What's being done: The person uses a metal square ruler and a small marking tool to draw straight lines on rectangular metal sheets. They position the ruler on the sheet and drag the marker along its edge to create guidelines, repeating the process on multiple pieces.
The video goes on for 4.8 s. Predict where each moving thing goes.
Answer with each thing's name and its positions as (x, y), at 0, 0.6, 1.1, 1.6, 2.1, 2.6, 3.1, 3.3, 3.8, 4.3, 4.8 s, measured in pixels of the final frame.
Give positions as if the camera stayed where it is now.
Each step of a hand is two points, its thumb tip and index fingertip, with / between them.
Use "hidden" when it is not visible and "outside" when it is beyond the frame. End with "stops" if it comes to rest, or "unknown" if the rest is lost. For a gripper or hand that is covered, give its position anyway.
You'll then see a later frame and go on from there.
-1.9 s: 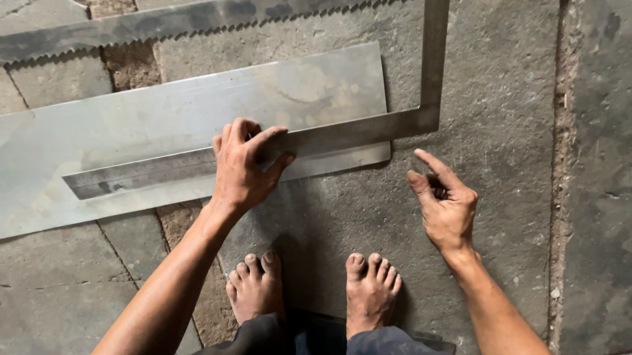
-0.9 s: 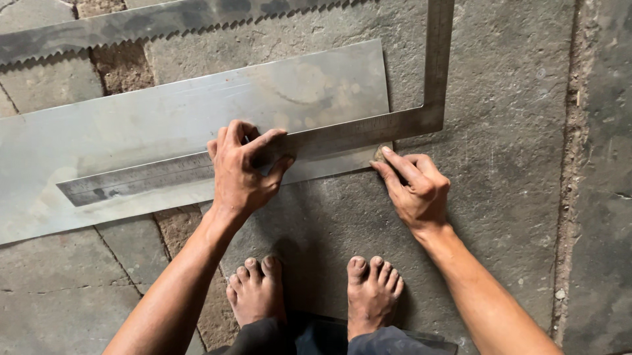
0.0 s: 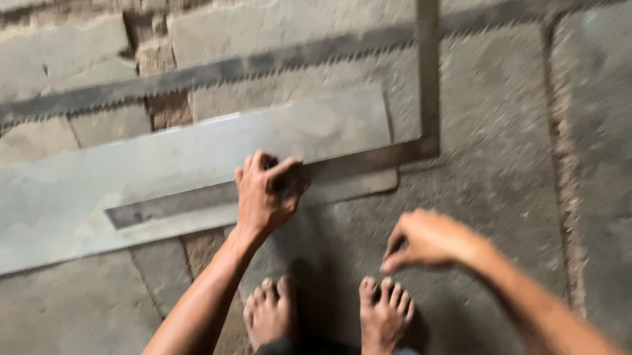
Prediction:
L-shaped metal square ruler: (316, 172) (302, 97) (309, 99) (307, 102) (306, 102) (294, 152) (272, 232) (276, 234) (280, 238) (280, 238) (278, 232)
small flat marking tool: (397, 254) (390, 227) (387, 196) (380, 112) (376, 105) (375, 182) (354, 226) (355, 232) (356, 236) (355, 235) (357, 228)
left hand: (308, 180)/(301, 158) (294, 114)/(283, 86) (300, 117)/(290, 91) (299, 120)/(289, 93) (300, 119)/(289, 93) (283, 168)/(278, 138) (238, 255)/(217, 222) (240, 253)/(221, 227) (239, 259)/(220, 234) (241, 257)/(221, 232) (245, 252)/(224, 224)
right hand: (389, 270)/(391, 252) (382, 236)/(383, 222) (380, 205)/(381, 187) (375, 119)/(382, 103) (366, 101)/(378, 92) (361, 212)/(375, 169) (347, 236)/(352, 205) (354, 238)/(355, 208) (358, 241)/(357, 210) (356, 240)/(357, 208) (353, 235)/(360, 202)

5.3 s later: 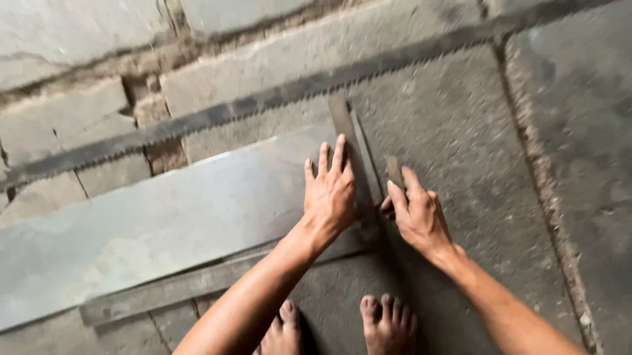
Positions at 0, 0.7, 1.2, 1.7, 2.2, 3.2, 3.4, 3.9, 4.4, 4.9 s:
L-shaped metal square ruler: (276, 259) (276, 264) (277, 259) (273, 262) (282, 256) (284, 99) (296, 103) (300, 110) (281, 97) (301, 102)
small flat marking tool: (395, 176) (381, 155) (369, 138) (349, 196) (332, 244) (438, 92) outside outside outside outside
left hand: (362, 216)/(345, 150) (356, 212)/(345, 158) (360, 214)/(346, 145) (358, 218)/(346, 154) (287, 218)/(280, 200) (292, 108)/(264, 92) (298, 118)/(270, 100) (303, 123)/(274, 105) (287, 103)/(261, 91) (310, 83)/(267, 85)
right hand: (393, 186)/(396, 165) (378, 201)/(365, 153) (365, 147)/(366, 111) (372, 187)/(360, 153) (363, 256)/(335, 221) (426, 95)/(430, 86) outside outside unknown

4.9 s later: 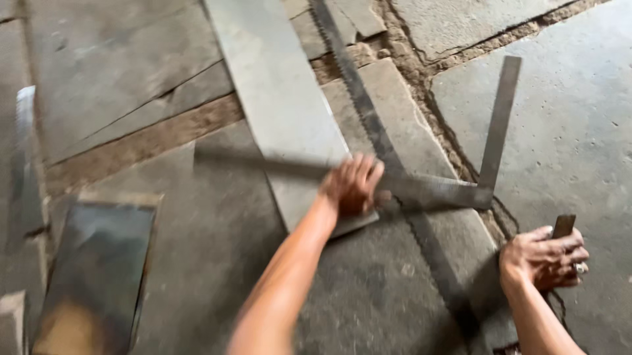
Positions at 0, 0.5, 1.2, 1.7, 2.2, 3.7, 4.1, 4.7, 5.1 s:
L-shaped metal square ruler: (380, 185) outside (363, 267) (414, 292) (398, 290) (453, 294) (390, 330) (240, 303) (239, 253)
small flat marking tool: (563, 229) outside hidden hidden hidden outside outside outside (416, 339)
dark blue-tinted metal sheet: (97, 281) (97, 281) (117, 259) (114, 255) (120, 258) (288, 275) (290, 293) stops
left hand: (399, 192)/(391, 155) outside (92, 309)/(86, 333) (80, 306)/(83, 311) (144, 311)/(56, 296) (270, 337)/(256, 315) outside/(257, 323) (224, 345)/(205, 331) (243, 266)/(219, 255)
right hand: (553, 225)/(585, 228) (339, 332)/(323, 316) outside outside outside outside outside outside (393, 348)/(390, 334)

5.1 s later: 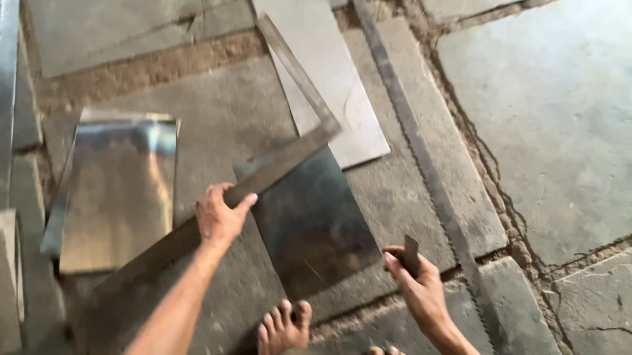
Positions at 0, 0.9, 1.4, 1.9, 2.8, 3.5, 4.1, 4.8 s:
L-shaped metal square ruler: (252, 184) (251, 188) (270, 166) (272, 168) (272, 169) (275, 168) (276, 166) (216, 191)
small flat marking tool: (411, 255) (404, 159) (473, 129) (361, 188) (333, 163) (319, 168) (319, 163) (270, 156)
long silver metal sheet: (308, 44) (304, 51) (364, 65) stops
left hand: (256, 196)/(231, 186) (243, 208)/(223, 201) (263, 181)/(247, 167) (262, 185)/(255, 164) (261, 186)/(255, 165) (262, 186)/(255, 165) (262, 186)/(255, 165) (203, 210)/(195, 187)
right hand: (392, 263)/(388, 255) (380, 148)/(380, 154) (466, 127)/(452, 132) (360, 191)/(359, 174) (332, 171)/(333, 159) (319, 175)/(320, 164) (312, 165)/(321, 160) (267, 178)/(275, 149)

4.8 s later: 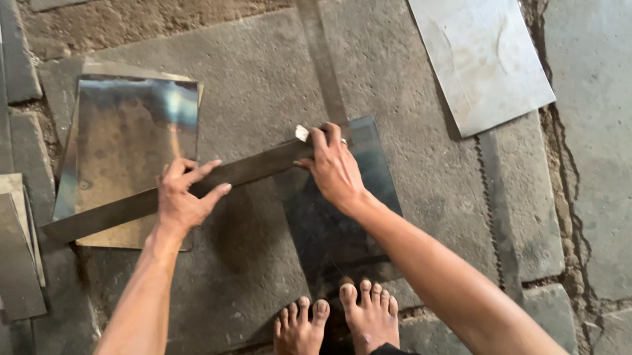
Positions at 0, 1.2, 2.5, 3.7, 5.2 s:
L-shaped metal square ruler: (242, 171) (250, 171) (252, 170) (253, 166) (325, 192)
small flat marking tool: (307, 137) (319, 172) (305, 221) (327, 261) (387, 238)
dark blue-tinted metal sheet: (341, 207) (341, 207) (341, 207) (342, 204) (324, 149)
left hand: (226, 189)/(218, 163) (239, 189)/(229, 164) (239, 189)/(230, 164) (236, 184)/(223, 161) (314, 211)/(307, 187)
right hand: (301, 163)/(313, 129) (319, 180)/(321, 165) (290, 216)/(295, 201) (334, 300)/(324, 237) (377, 241)/(380, 225)

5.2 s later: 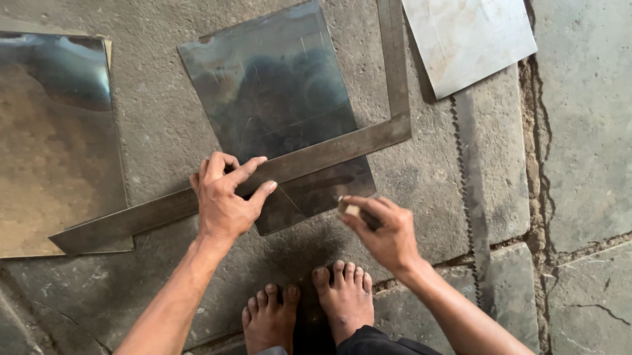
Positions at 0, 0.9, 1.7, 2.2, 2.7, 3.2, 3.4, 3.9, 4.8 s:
L-shaped metal square ruler: (286, 168) (295, 165) (294, 165) (286, 163) (221, 192) (222, 192) (222, 189) (221, 191) (229, 189)
small flat marking tool: (357, 212) (373, 185) (349, 170) (282, 184) (284, 158) (285, 156) (285, 157) (301, 198) (311, 193)
left hand: (275, 189)/(265, 162) (272, 187)/(271, 156) (274, 186)/(273, 155) (266, 187)/(258, 157) (199, 215)/(190, 185) (226, 207)/(222, 173) (232, 201)/(242, 168) (234, 198)/(242, 156) (221, 193)/(243, 152)
right hand: (347, 216)/(350, 198) (356, 204)/(362, 193) (345, 181)/(349, 163) (281, 218)/(287, 172) (276, 184)/(288, 150) (279, 182)/(288, 149) (279, 182)/(286, 147) (300, 206)/(301, 185) (307, 223)/(311, 215)

